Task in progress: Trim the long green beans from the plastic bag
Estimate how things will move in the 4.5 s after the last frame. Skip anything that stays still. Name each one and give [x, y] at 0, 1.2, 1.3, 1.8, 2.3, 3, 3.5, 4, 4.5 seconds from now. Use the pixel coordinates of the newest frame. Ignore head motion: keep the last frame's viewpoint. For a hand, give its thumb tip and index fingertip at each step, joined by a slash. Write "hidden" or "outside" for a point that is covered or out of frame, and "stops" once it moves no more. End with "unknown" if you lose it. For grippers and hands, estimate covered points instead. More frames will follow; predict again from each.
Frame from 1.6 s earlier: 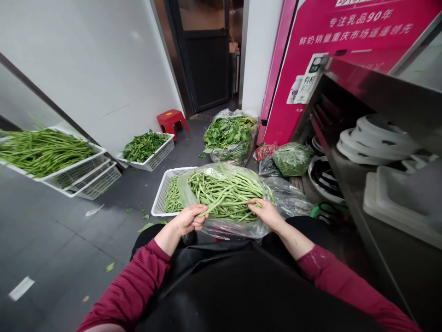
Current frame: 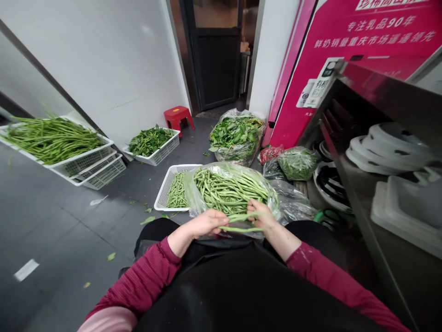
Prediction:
bunch of green beans: [242, 221] [250, 223] [250, 223] [239, 214] [264, 217] [256, 212] [252, 221] [247, 223] [251, 224]
left hand: [229, 219]/[224, 229] [232, 210]/[229, 216] [233, 210]/[229, 216] [228, 210]/[228, 212] [225, 211]/[220, 210] [228, 211]/[221, 217] [229, 208]/[228, 213] [240, 216]/[241, 212] [234, 211]/[234, 219]
right hand: [247, 197]/[250, 206] [240, 217]/[237, 221] [240, 214]/[236, 220] [234, 209]/[237, 214] [255, 204]/[257, 206] [248, 212]/[250, 213] [238, 208]/[243, 218] [238, 212]/[239, 217] [242, 213]/[240, 220]

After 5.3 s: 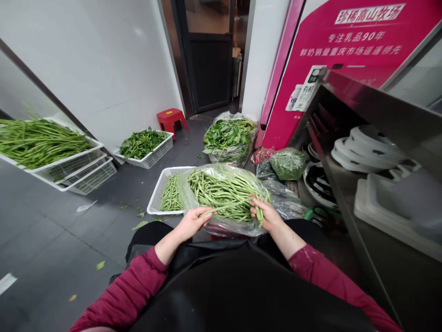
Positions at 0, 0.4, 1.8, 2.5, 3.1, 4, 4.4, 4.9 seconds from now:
bunch of green beans: [259, 213] [257, 213] [247, 220] [248, 231] [263, 218] [259, 215] [266, 209] [262, 215]
left hand: [212, 214]/[217, 213] [211, 214]/[215, 215] [233, 230]/[232, 232] [224, 220]/[224, 226] unknown
right hand: [253, 200]/[251, 196] [251, 200]/[251, 200] [236, 207]/[238, 211] [233, 226]/[234, 224] [256, 203]/[259, 204] [250, 200]/[250, 198] [257, 196]/[258, 194] [253, 199]/[255, 202]

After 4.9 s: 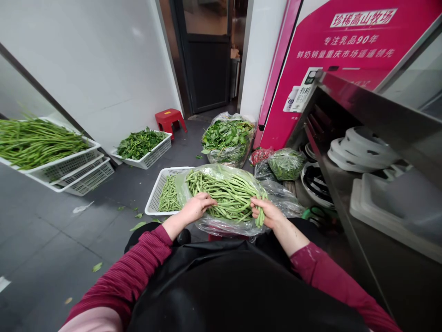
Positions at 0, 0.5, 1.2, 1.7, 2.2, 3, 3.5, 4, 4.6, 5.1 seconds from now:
bunch of green beans: [260, 215] [258, 220] [256, 229] [259, 213] [246, 232] [235, 230] [255, 229] [263, 225] [267, 223] [257, 215]
left hand: [211, 205]/[217, 204] [211, 203]/[216, 201] [216, 189]/[218, 195] [218, 196]/[216, 199] [224, 199]/[221, 202] [230, 207]/[227, 213] [230, 200]/[232, 198] [223, 192]/[231, 189] [221, 190]/[227, 186] [214, 192]/[217, 190]

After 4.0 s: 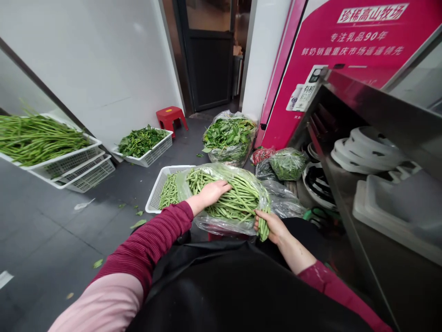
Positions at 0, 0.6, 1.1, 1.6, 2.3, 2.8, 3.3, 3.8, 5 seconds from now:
bunch of green beans: [263, 226] [267, 224] [258, 215] [234, 204] [242, 233] [252, 231] [250, 221] [248, 235] [213, 205]
long green bean: hidden hidden hidden [186, 141] [219, 211] hidden hidden hidden hidden
left hand: [223, 192]/[231, 189] [221, 190]/[227, 186] [214, 192]/[217, 190] [193, 167]/[194, 163] [211, 200]/[216, 201] [201, 195]/[200, 199] [220, 210]/[211, 217] [219, 203]/[212, 210] [214, 212]/[214, 211]
right hand: [255, 211]/[256, 211] [259, 216]/[258, 213] [249, 209]/[250, 209] [226, 199]/[227, 199] [230, 221]/[228, 225] [239, 217]/[239, 222] [241, 203]/[242, 207] [237, 220]/[239, 224] [203, 192]/[203, 191]

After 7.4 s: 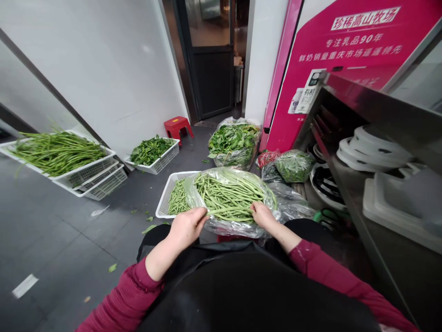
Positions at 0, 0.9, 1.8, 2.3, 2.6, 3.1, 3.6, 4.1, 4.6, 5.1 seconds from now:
bunch of green beans: [251, 209] [246, 216] [253, 225] [250, 235] [269, 220] [262, 205] [266, 209] [260, 219] [252, 230] [252, 222]
long green bean: hidden hidden hidden hidden hidden [255, 184] [262, 195] [248, 212] [238, 199] [239, 205]
left hand: [206, 217]/[206, 216] [216, 220]/[214, 218] [235, 232]/[232, 238] [234, 211]/[233, 216] [221, 208]/[222, 200] [228, 219]/[229, 220] [242, 217]/[241, 225] [245, 229]/[245, 237] [240, 193]/[240, 198] [245, 210]/[242, 216]
right hand: [254, 212]/[250, 211] [247, 200]/[250, 210] [244, 203]/[247, 212] [241, 215]/[245, 222] [255, 205]/[260, 208] [251, 199]/[253, 201] [258, 196]/[259, 197] [252, 200]/[255, 205] [242, 210]/[243, 221] [249, 203]/[250, 213]

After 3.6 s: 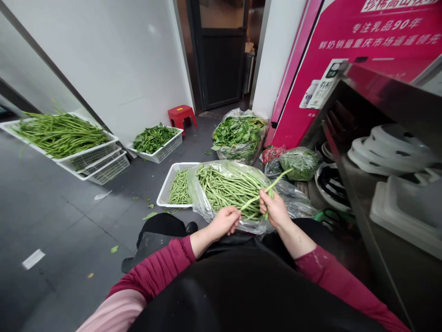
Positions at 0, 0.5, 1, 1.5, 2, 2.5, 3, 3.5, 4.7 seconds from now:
bunch of green beans: [268, 205] [261, 214] [252, 225] [253, 217] [254, 231] [253, 230] [245, 229] [275, 220] [255, 216]
long green bean: [265, 191] [249, 207] [240, 193] [240, 199] [238, 203] hidden hidden hidden hidden
left hand: [243, 211]/[241, 219] [246, 223]/[244, 231] [243, 187]/[242, 192] [248, 205]/[244, 211] [234, 194]/[231, 199] [245, 212]/[241, 211] [232, 203]/[235, 210] [236, 203]/[236, 203] [211, 196]/[212, 196]
right hand: [261, 191]/[262, 193] [255, 195]/[257, 200] [244, 204]/[243, 215] [251, 198]/[251, 208] [245, 206]/[247, 216] [242, 211]/[241, 218] [239, 234]/[241, 230] [269, 206]/[268, 205] [252, 218]/[253, 216]

